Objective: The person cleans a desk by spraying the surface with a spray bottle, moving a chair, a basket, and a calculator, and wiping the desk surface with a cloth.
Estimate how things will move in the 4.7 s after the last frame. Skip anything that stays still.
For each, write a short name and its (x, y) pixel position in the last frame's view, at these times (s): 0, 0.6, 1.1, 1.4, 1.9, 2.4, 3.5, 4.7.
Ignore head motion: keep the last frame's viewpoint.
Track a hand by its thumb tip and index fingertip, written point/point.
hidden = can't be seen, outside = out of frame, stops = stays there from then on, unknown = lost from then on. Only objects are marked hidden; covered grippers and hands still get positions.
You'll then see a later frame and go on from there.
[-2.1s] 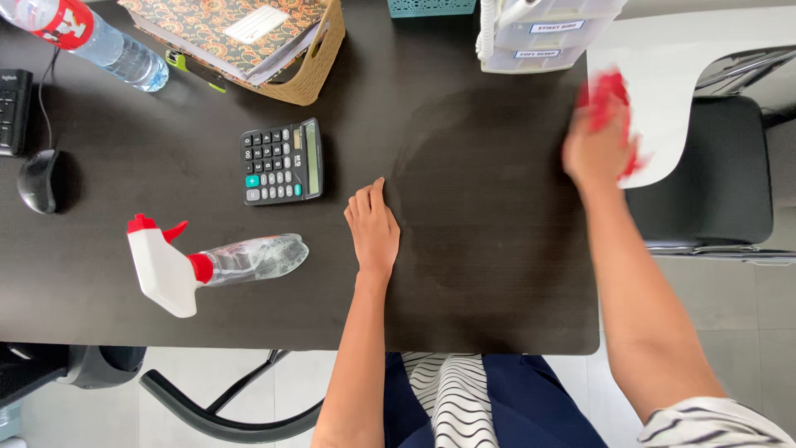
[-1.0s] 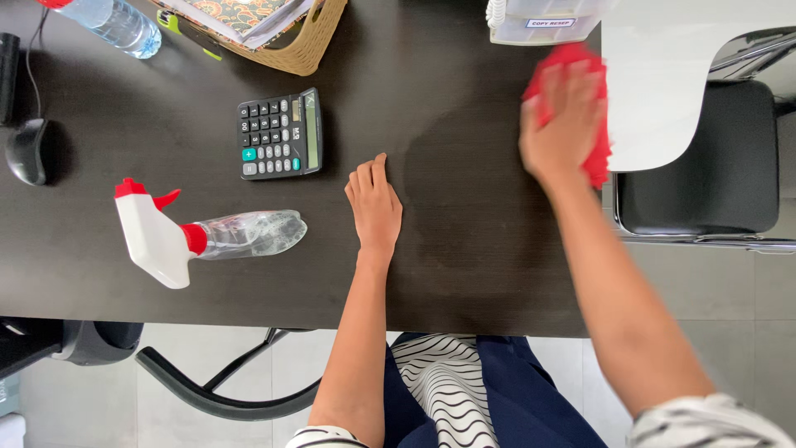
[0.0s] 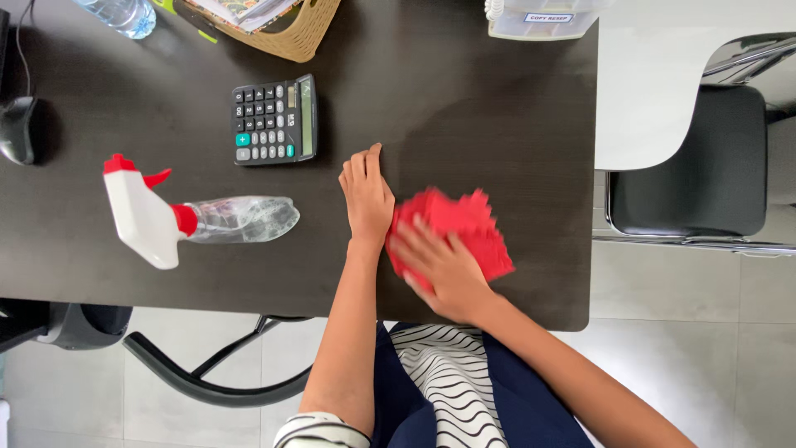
red cleaning cloth: (450, 239) (468, 189) (567, 192) (411, 291) (546, 261) (531, 261) (560, 270) (338, 240)
clear spray bottle with white and red trigger head: (199, 220) (199, 220) (199, 220) (199, 220) (199, 220) (199, 220) (157, 223) (79, 240)
left hand: (376, 177)/(378, 146) (337, 229)/(334, 207) (339, 228)/(337, 206) (335, 232)/(333, 206) (337, 252)/(325, 226) (335, 246)/(323, 219) (225, 243)/(187, 222) (245, 273)/(222, 248)
right hand: (408, 272)/(399, 231) (411, 219)/(423, 172) (523, 190)/(546, 150) (379, 321)/(368, 280) (487, 259)/(515, 219) (492, 274)/(498, 236) (507, 236)/(542, 206) (286, 261)/(292, 223)

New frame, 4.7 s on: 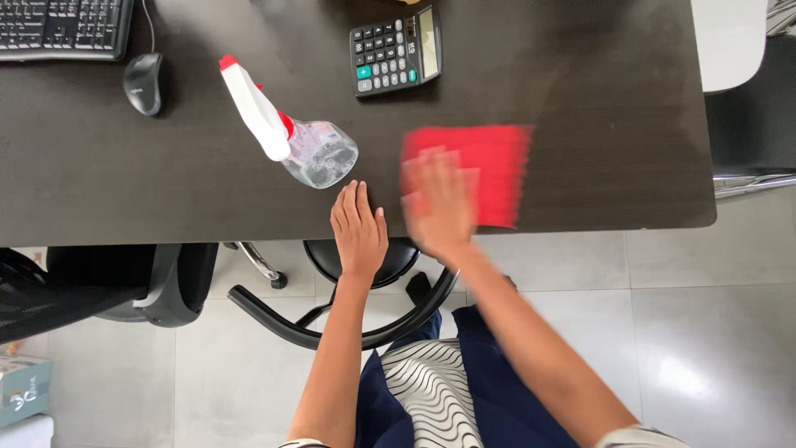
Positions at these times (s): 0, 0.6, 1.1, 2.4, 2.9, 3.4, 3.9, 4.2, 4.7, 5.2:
red cleaning cloth: (466, 174) (694, 173) (468, 131) (521, 124) (652, 44) (672, 161) (524, 43) (564, 78) (498, 56) outside
left hand: (379, 211)/(360, 184) (381, 208)/(367, 183) (385, 193)/(373, 170) (460, 129)/(456, 116) (462, 126)/(459, 113) (461, 139)/(457, 125) (467, 135)/(462, 122) (462, 131)/(454, 119) stops
right hand: (412, 201)/(422, 161) (656, 145)/(697, 124) (436, 174)/(425, 141) (487, 179)/(478, 139) (616, 57)/(627, 23) (630, 178)/(643, 142) (479, 84)/(478, 48) (548, 134)/(529, 100) (478, 116)/(460, 82) (475, 17)/outside

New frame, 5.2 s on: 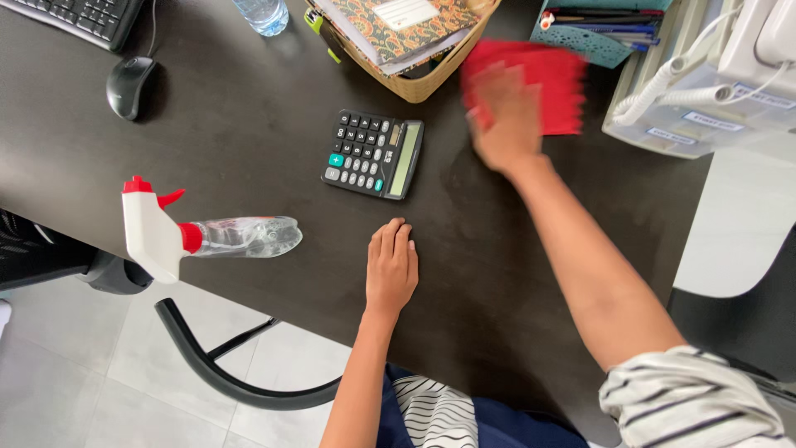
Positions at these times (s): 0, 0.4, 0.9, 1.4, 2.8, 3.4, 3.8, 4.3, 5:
red cleaning cloth: (525, 87) (577, 91) (569, 102) (567, 117) (513, 116) (559, 120) (487, 216) (466, 141) (471, 142)
black calculator: (373, 156) (373, 156) (373, 156) (372, 165) (343, 137) stops
left hand: (410, 242)/(408, 225) (407, 243)/(405, 227) (404, 240)/(402, 226) (410, 236)/(400, 207) (364, 215)/(358, 189) stops
right hand: (476, 115)/(485, 74) (526, 98)/(550, 59) (518, 117)/(535, 81) (520, 138)/(533, 99) (459, 147)/(474, 105) (495, 135)/(518, 94) (464, 268)/(449, 234) (422, 187)/(423, 152) (432, 193)/(425, 156)

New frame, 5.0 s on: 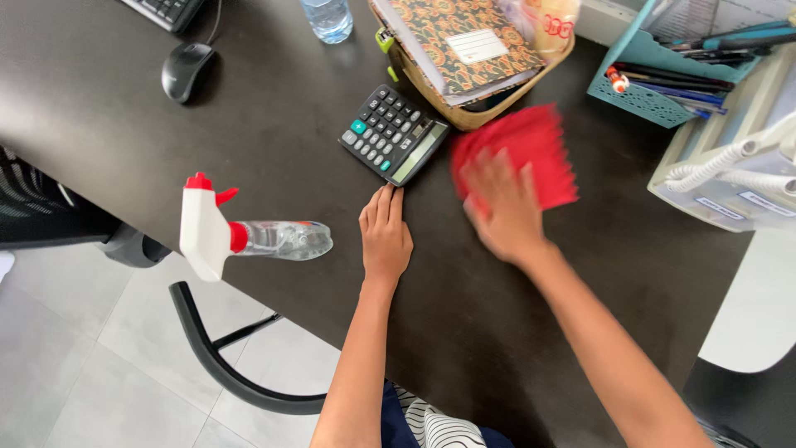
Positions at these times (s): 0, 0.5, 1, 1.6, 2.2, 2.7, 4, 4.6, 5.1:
red cleaning cloth: (515, 159) (617, 154) (539, 199) (519, 211) (513, 199) (485, 178) (482, 273) (467, 283) (666, 297)
left hand: (395, 220)/(397, 189) (395, 220)/(395, 188) (399, 217)/(398, 186) (397, 215)/(396, 182) (399, 214)/(397, 181) (399, 213)/(397, 180) (396, 215)/(397, 183) (392, 220)/(391, 188) (393, 236)/(400, 212)
right hand: (469, 204)/(467, 166) (553, 160)/(573, 125) (508, 247)/(499, 210) (505, 259)/(485, 227) (473, 254)/(468, 204) (452, 226)/(443, 193) (465, 319)/(446, 280) (436, 319)/(425, 284) (604, 269)/(646, 246)

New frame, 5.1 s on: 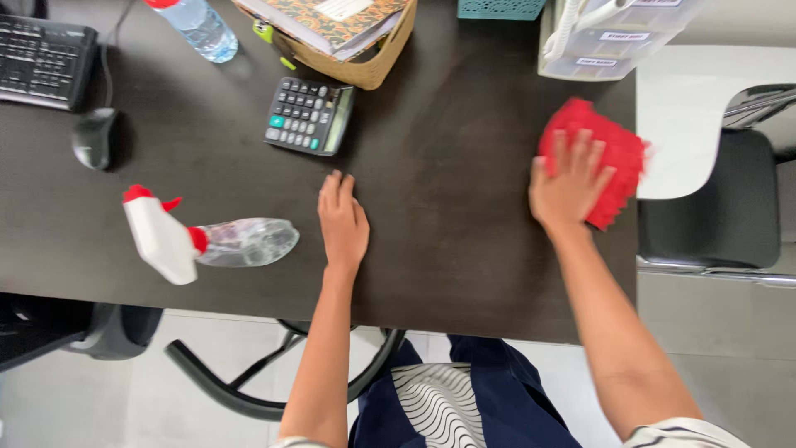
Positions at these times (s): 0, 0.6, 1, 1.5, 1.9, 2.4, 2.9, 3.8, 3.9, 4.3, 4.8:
red cleaning cloth: (592, 162) (574, 209) (457, 221) (623, 271) (403, 269) (614, 278) (446, 240) (517, 264) (571, 274) (480, 244) (605, 218)
left hand: (351, 201)/(349, 177) (346, 234)/(341, 209) (349, 239)/(342, 211) (346, 242)/(341, 215) (345, 240)/(340, 213) (345, 241)/(339, 214) stops
right hand: (537, 161)/(561, 129) (525, 217)/(539, 183) (406, 249)/(416, 212) (580, 264)/(606, 237) (378, 309)/(372, 274) (574, 277)/(611, 259) (414, 281)/(408, 251) (486, 296)/(486, 266) (533, 287)/(548, 256) (422, 262)/(443, 229) (554, 221)/(579, 192)

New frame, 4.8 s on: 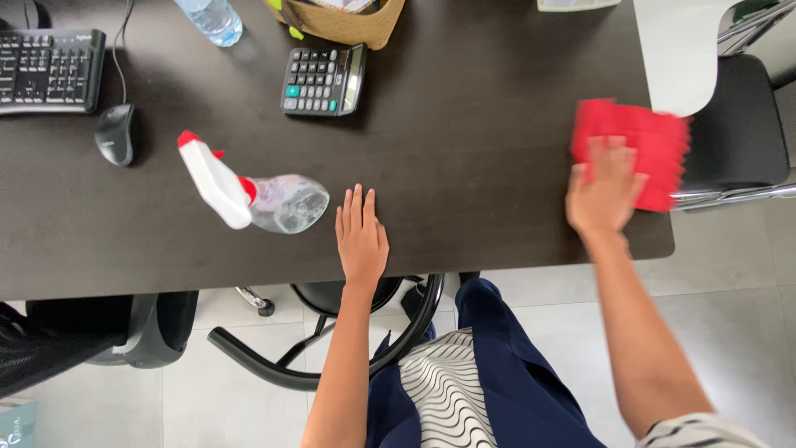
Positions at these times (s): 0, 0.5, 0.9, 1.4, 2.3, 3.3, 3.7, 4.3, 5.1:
red cleaning cloth: (629, 154) (426, 174) (634, 80) (470, 90) (435, 93) (496, 44) (384, 205) (499, 127) (565, 220)
left hand: (373, 219)/(369, 192) (372, 205)/(368, 190) (425, 154)/(420, 136) (427, 159)/(420, 142) (426, 160)/(418, 140) (420, 162)/(418, 143) (344, 243)/(342, 233) (358, 264)/(350, 243) (346, 306)/(343, 273)
right hand: (579, 166)/(599, 136) (410, 221)/(406, 187) (578, 105)/(592, 70) (442, 133)/(441, 98) (433, 148)/(413, 125) (457, 81)/(453, 46) (400, 259)/(369, 250) (455, 160)/(457, 124) (505, 218)/(532, 188)

